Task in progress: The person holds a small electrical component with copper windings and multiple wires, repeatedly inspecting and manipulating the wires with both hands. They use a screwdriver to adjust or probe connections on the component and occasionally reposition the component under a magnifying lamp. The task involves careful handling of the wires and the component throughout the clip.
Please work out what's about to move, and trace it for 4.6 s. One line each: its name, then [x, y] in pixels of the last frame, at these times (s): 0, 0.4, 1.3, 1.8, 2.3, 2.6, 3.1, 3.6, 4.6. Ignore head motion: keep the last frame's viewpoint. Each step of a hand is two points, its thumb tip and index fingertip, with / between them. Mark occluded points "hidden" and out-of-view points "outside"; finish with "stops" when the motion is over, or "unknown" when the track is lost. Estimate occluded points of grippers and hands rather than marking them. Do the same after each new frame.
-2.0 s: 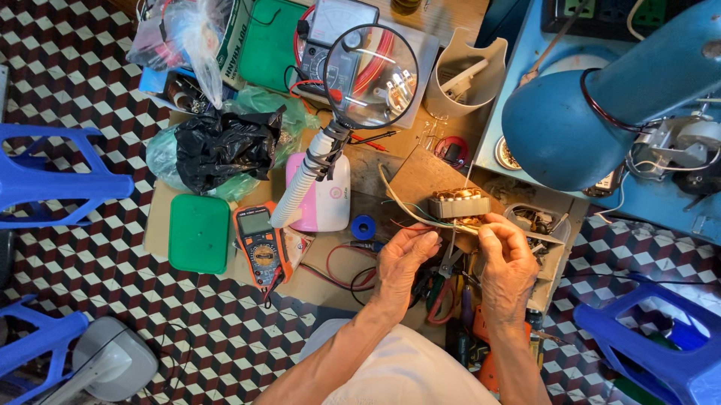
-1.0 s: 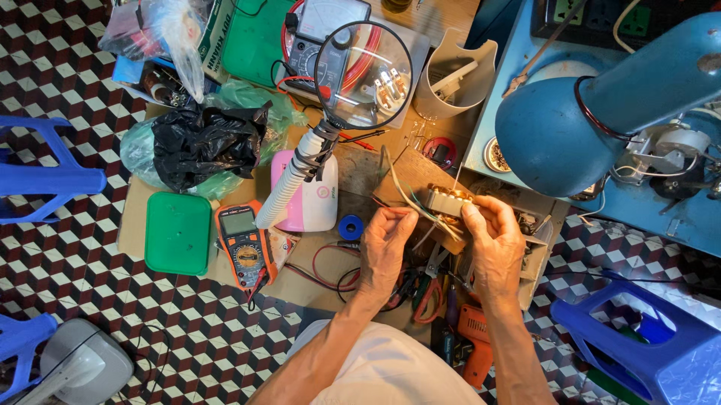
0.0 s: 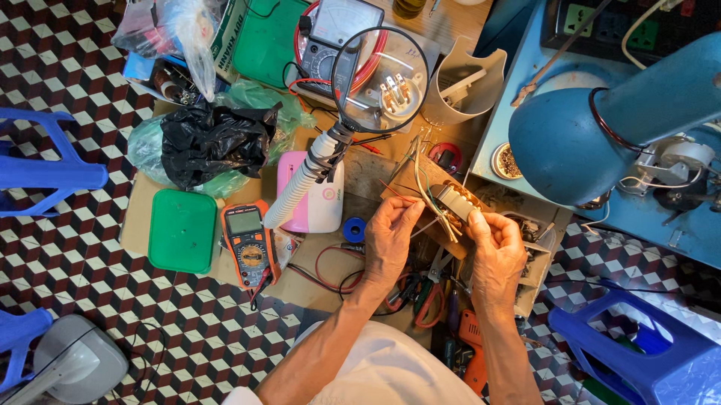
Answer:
small motor stator with copper windings and wires: [454, 202] [454, 203] [454, 204] [455, 211] [453, 216] [452, 216] [452, 215] [453, 211] [428, 219]
left hand: [418, 205]/[420, 206] [417, 205]/[417, 207] [416, 204]/[417, 206] [416, 211]/[417, 212] [427, 222]/[419, 214] [426, 223]/[422, 214] [392, 212]/[402, 210] [422, 219]/[429, 200] [406, 212]/[413, 214]
right hand: [476, 217]/[478, 217] [474, 217]/[477, 217] [476, 216]/[477, 216] [464, 244]/[459, 240] [451, 248]/[447, 245] [448, 247]/[445, 245] [473, 252]/[473, 243] [453, 240]/[477, 203] [440, 229]/[457, 252]

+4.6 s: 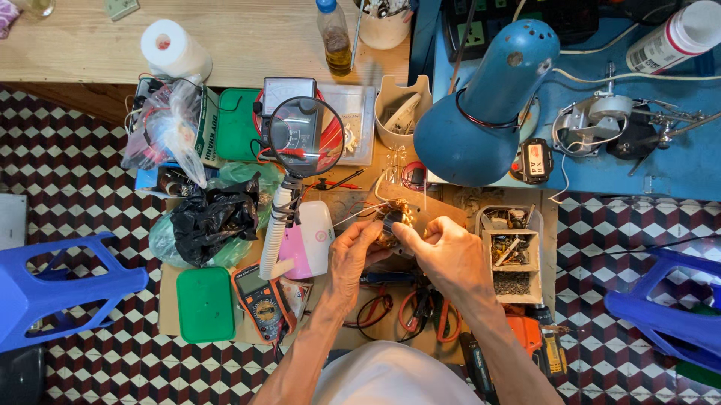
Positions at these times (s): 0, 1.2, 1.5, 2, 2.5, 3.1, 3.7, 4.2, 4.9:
small motor stator with copper windings and wires: [392, 225] [408, 221] [404, 222] [404, 224] [400, 216] [401, 218] [401, 223] stops
left hand: [375, 225]/[385, 225] [395, 224]/[392, 205] [397, 222]/[391, 206] [397, 223]/[392, 208] [385, 215]/[389, 202] [384, 217]/[390, 207] [389, 221]/[389, 207] [394, 229]/[391, 212] [389, 222]/[392, 210]
right hand: [400, 230]/[428, 247] [437, 221]/[413, 236] [458, 218]/[446, 243] [430, 216]/[431, 206] [429, 223]/[427, 202] [427, 221]/[430, 205] [427, 220]/[431, 209] stops

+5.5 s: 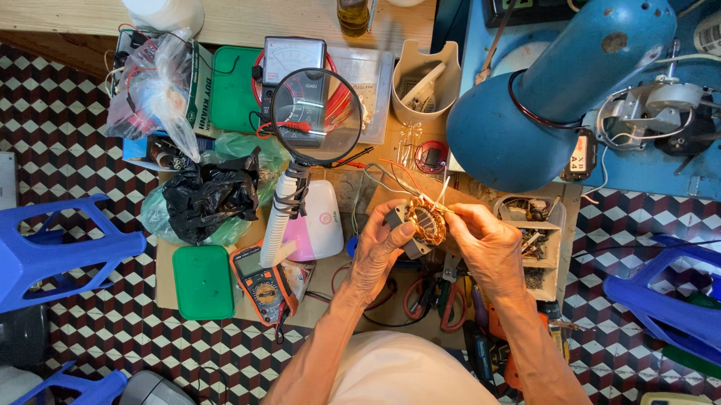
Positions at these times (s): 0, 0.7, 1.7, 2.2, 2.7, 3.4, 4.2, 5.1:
small motor stator with copper windings and wires: [419, 224] [418, 224] [418, 221] [415, 225] [420, 225] [427, 229] [429, 224] [435, 221]
left hand: [408, 229]/[405, 203] [405, 227]/[403, 203] [403, 218]/[409, 200] [385, 206]/[408, 200] [381, 202]/[411, 195] [397, 215]/[412, 181] [388, 212]/[398, 213] [395, 215]/[403, 229]
right hand: [448, 218]/[451, 208] [447, 218]/[450, 208] [450, 216]/[451, 205] [444, 222]/[450, 206] [408, 253]/[458, 193] [414, 256]/[450, 207] [428, 246]/[455, 209] [436, 233]/[461, 212]

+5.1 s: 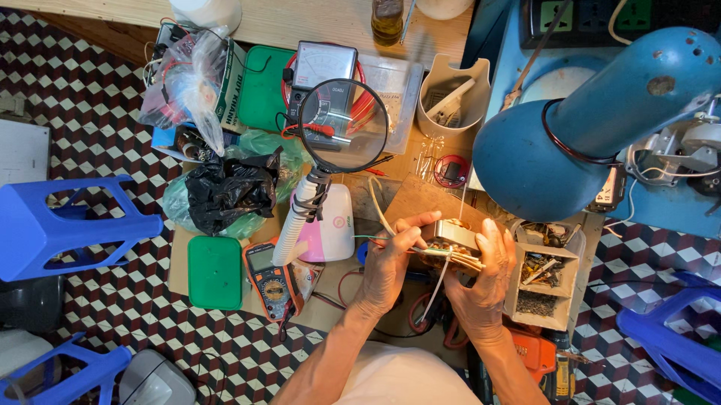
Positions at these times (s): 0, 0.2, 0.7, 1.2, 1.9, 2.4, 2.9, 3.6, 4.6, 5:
small motor stator with copper windings and wires: [451, 244] [447, 245] [449, 242] [448, 241] [440, 243] [441, 237] [444, 242] [439, 239] stops
left hand: [410, 235]/[417, 250] [406, 232]/[413, 250] [413, 234]/[419, 248] [416, 231]/[431, 231] [403, 225]/[423, 234] [395, 218]/[417, 216] [444, 243]/[428, 231] [438, 244]/[451, 223] [431, 226]/[441, 210] [439, 218]/[442, 205]
right hand: [450, 255]/[478, 238] [445, 256]/[473, 238] [435, 258]/[477, 229] [438, 264]/[476, 225] [435, 265]/[471, 225] [436, 264]/[471, 213] [437, 273]/[484, 218] [430, 285]/[480, 257] [426, 277]/[466, 223] [449, 272]/[458, 227]

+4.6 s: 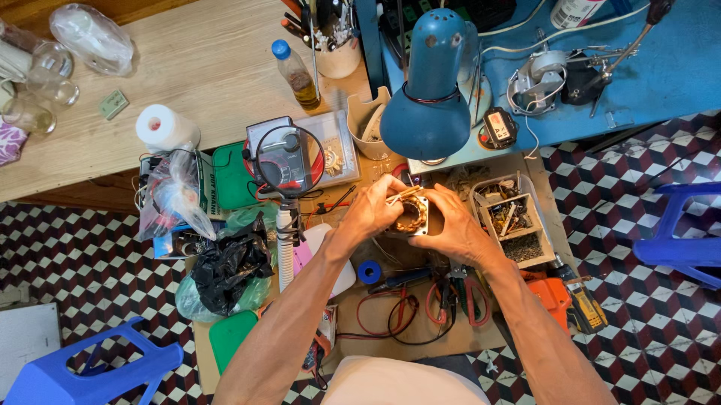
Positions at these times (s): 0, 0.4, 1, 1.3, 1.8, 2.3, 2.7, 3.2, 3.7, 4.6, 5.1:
thin white cable tie: hidden hidden hidden hidden hidden hidden outside [313, 34] [296, 41] [426, 256] [419, 281]
left hand: [398, 203]/[400, 190] [398, 192]/[399, 185] [396, 208]/[396, 189] [410, 212]/[395, 186] [368, 127]/[365, 118] [349, 45]/[338, 38] [331, 18]/[324, 9] [331, 8]/[327, 8] [272, 37]/[274, 35] [404, 264]/[415, 258] [413, 273]/[420, 272]
right hand: [412, 244]/[422, 190] [418, 221]/[415, 192] [416, 238]/[416, 186] [422, 235]/[414, 180] [447, 215]/[460, 174] [425, 217]/[445, 186] [422, 211]/[435, 186] [433, 211]/[442, 186] [443, 226]/[443, 216] [434, 282]/[423, 279] [454, 302]/[434, 306]

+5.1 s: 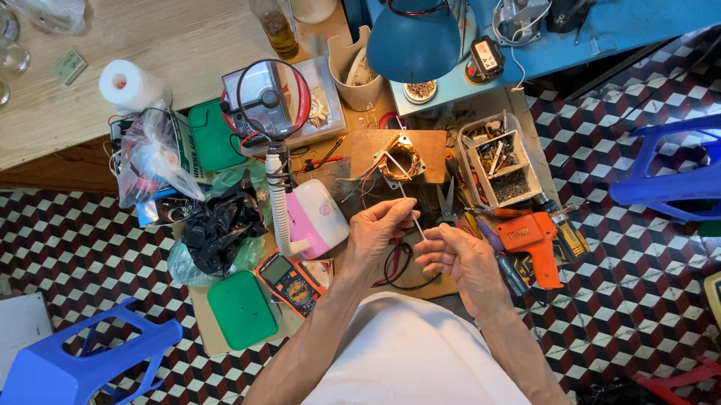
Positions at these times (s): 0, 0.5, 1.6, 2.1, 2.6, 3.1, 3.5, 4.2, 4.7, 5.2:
thin white cable tie: [412, 214] [424, 189] [414, 175] [412, 154] [404, 144] [404, 149] [403, 152] [400, 152] [396, 160] [395, 157]
left hand: [406, 204]/[413, 206] [379, 155]/[371, 162] [396, 182]/[378, 147] [398, 170]/[378, 149] [397, 171]/[375, 148] [402, 174]/[378, 146] [403, 175]/[376, 146] [407, 176]/[377, 147] [399, 182]/[379, 145] [379, 122]/[388, 126]
right hand: [448, 230]/[429, 237] [439, 218]/[433, 221] [426, 194]/[421, 200] [423, 159]/[419, 171] [414, 150]/[413, 163] [415, 158]/[414, 167] [414, 156]/[412, 169] [412, 155]/[410, 169] [409, 157]/[404, 167] [402, 145]/[397, 152]

